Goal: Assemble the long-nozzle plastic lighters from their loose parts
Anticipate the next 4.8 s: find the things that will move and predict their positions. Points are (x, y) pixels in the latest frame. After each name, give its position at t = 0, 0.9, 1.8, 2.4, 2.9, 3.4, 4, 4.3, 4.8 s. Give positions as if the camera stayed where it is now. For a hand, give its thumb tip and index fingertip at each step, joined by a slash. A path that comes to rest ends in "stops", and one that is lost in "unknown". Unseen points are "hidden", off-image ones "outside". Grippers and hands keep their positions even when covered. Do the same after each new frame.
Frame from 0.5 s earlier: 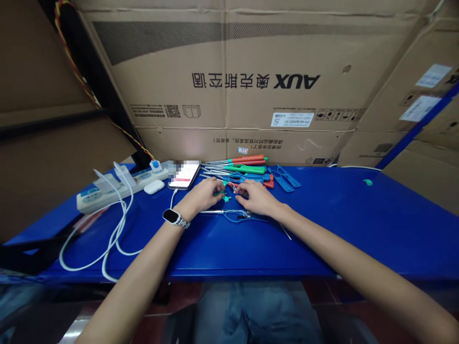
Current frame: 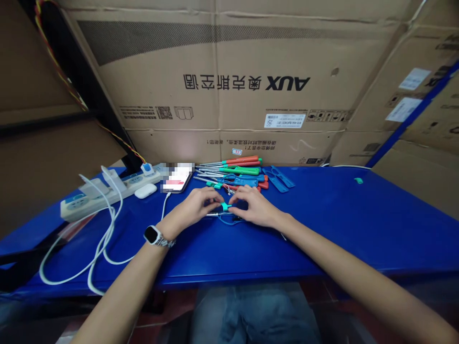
green lighter trigger: (225, 206) (234, 215) stops
blue lighter cover shell: (245, 182) (245, 182) (245, 182) (245, 182) (245, 182) (239, 181) (237, 183) (241, 201) (244, 212)
left hand: (221, 204)/(224, 206) (229, 213)/(231, 215) (230, 214)/(230, 213) (228, 221)/(228, 223) (227, 221)/(228, 222) (225, 186)/(228, 181) (228, 186)/(231, 182) (225, 203)/(227, 199) (222, 217)/(225, 213)
right hand: (230, 210)/(230, 207) (244, 223)/(242, 226) (234, 217)/(232, 214) (236, 214)/(233, 215) (233, 217)/(233, 215) (241, 185)/(240, 178) (244, 183)/(243, 186) (244, 210)/(239, 199) (245, 218)/(241, 209)

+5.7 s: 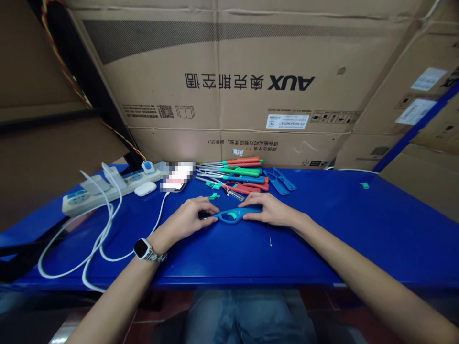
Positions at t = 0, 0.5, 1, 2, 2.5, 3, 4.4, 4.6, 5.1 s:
blue long-nozzle lighter body: (236, 217) (237, 217) (237, 217) (234, 217) (236, 217) (235, 216) (240, 197) (245, 192) (204, 198)
green lighter trigger: (232, 215) (233, 215) (234, 215) (231, 216) (232, 216) (231, 215) (235, 198) (242, 191) hidden
blue lighter cover shell: (243, 212) (244, 212) (244, 212) (242, 212) (243, 213) (242, 212) (244, 199) (248, 198) (201, 206)
left hand: (219, 218)/(221, 216) (219, 218)/(221, 216) (220, 219)/(221, 217) (218, 216)/(218, 215) (219, 217)/(217, 216) (218, 217)/(216, 216) (223, 185)/(232, 181) (226, 173)/(224, 171) (217, 168)/(217, 174)
right hand: (243, 218)/(237, 209) (244, 219)/(238, 209) (245, 218)/(238, 209) (244, 219)/(240, 208) (245, 219)/(241, 209) (244, 218)/(238, 209) (242, 202)/(245, 209) (246, 195)/(248, 207) (236, 198)/(239, 209)

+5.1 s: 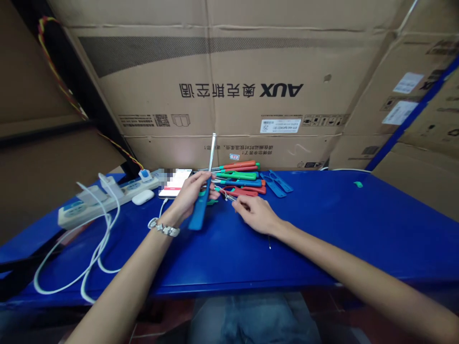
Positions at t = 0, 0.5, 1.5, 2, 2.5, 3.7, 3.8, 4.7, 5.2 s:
blue long-nozzle lighter body: (202, 204) (193, 189) (213, 204) (212, 206) (222, 206) (227, 200) (228, 198) (235, 205) (236, 216)
blue lighter cover shell: (199, 212) (193, 189) (212, 205) (211, 207) (221, 207) (229, 210) (233, 206) (241, 207) (242, 215)
green nozzle collar: hidden hidden (261, 182) (254, 188) (233, 200) (223, 173) (218, 174) (215, 200) (211, 209)
left hand: (214, 174)/(214, 179) (206, 184)/(206, 187) (226, 202)/(229, 202) (225, 204)/(228, 202) (233, 210)/(235, 188) (218, 162)/(233, 170) (217, 161)/(230, 167) (200, 193)/(196, 194) (237, 223)/(240, 210)
right hand: (233, 202)/(237, 213) (210, 205)/(211, 200) (262, 177)/(257, 178) (253, 183)/(256, 186) (227, 201)/(233, 198) (227, 206)/(226, 209) (231, 201)/(229, 208) (242, 211)/(240, 205) (243, 218)/(239, 210)

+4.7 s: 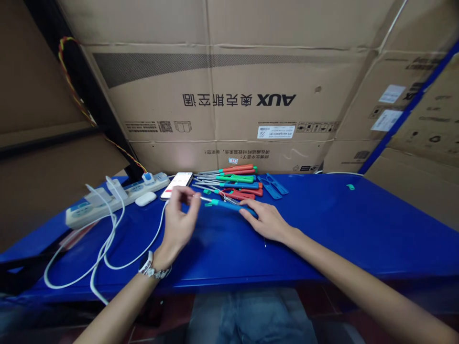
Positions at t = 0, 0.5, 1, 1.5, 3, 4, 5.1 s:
blue long-nozzle lighter body: (233, 206) (235, 217) (237, 218) (227, 222) (227, 222) (227, 222) (233, 221)
blue lighter cover shell: (239, 208) (240, 216) (242, 217) (235, 220) (235, 220) (235, 220) (240, 219)
green nozzle collar: (214, 202) (211, 210) (207, 219) (203, 227) hidden hidden hidden
small clear-handled screwdriver: (265, 242) (265, 242) (263, 219) (231, 186) (251, 190) (250, 191) (257, 190)
left hand: (201, 195)/(197, 196) (235, 223)/(238, 211) (244, 222)/(244, 214) (212, 195)/(211, 198) (233, 205)/(232, 205) (232, 203)/(231, 203) (241, 228)/(240, 217)
right hand: (240, 212)/(238, 207) (241, 219)/(238, 211) (257, 213)/(264, 218) (226, 185)/(232, 183) (246, 187)/(255, 187) (247, 188)/(253, 188) (254, 181)/(259, 183)

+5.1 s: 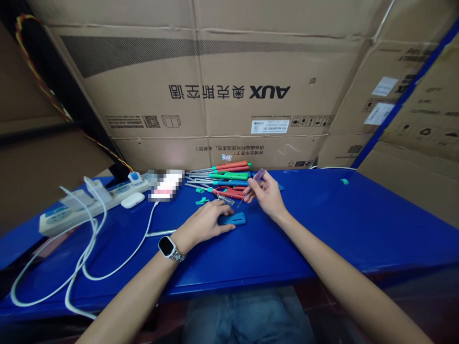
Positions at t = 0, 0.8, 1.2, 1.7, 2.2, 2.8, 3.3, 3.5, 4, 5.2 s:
blue long-nozzle lighter body: (227, 221) (222, 217) (222, 216) (217, 218) stops
blue lighter cover shell: (234, 219) (228, 215) (227, 215) (223, 216) stops
small clear-handled screwdriver: (250, 188) (245, 190) (240, 193) (234, 191) (234, 191) (234, 192) (235, 192) (234, 194) (234, 191) (235, 190)
left hand: (235, 228)/(234, 216) (234, 221)/(233, 213) (233, 220)/(233, 212) (239, 184)/(234, 182) (240, 178)/(245, 176) (242, 179)/(246, 178) (240, 179)/(249, 178) (244, 180)/(240, 178) (237, 180)/(242, 178) (231, 186)/(234, 181)
right hand: (247, 178)/(253, 181) (239, 185)/(245, 188) (234, 190)/(239, 191) (226, 193)/(234, 194) (230, 191)/(230, 194) (229, 195)/(231, 197) (232, 194)/(229, 192) (226, 195)/(233, 194) (231, 192)/(229, 192) (230, 193)/(230, 194)

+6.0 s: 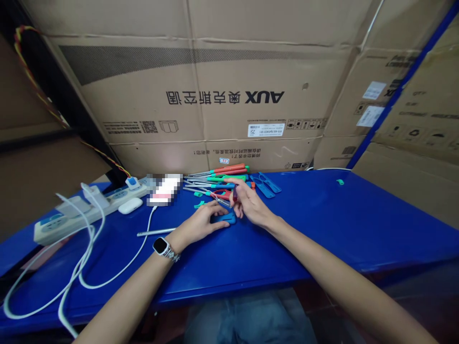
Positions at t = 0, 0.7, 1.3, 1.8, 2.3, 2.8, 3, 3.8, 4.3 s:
blue long-nozzle lighter body: (220, 219) (219, 219) (215, 220) (221, 213) (226, 168) (227, 172) (230, 173) (226, 175) (226, 175)
blue lighter cover shell: (226, 218) (225, 218) (222, 219) (227, 213) (232, 167) (234, 172) (236, 173) (231, 175) (231, 175)
small clear-handled screwdriver: (234, 198) (231, 194) (241, 209) (241, 212) stops
left hand: (230, 223)/(230, 216) (230, 223)/(230, 215) (221, 230)/(220, 215) (221, 218)/(226, 206) (218, 172)/(223, 169) (216, 174)/(221, 172) (219, 177)/(223, 174) (256, 189)/(257, 191) (261, 189)/(261, 190)
right hand: (232, 188)/(223, 181) (224, 194)/(233, 195) (245, 200)/(241, 202) (227, 217)/(224, 204) (236, 172)/(235, 167) (239, 174)/(236, 169) (245, 175)/(241, 170) (265, 192)/(269, 186) (277, 190)/(276, 190)

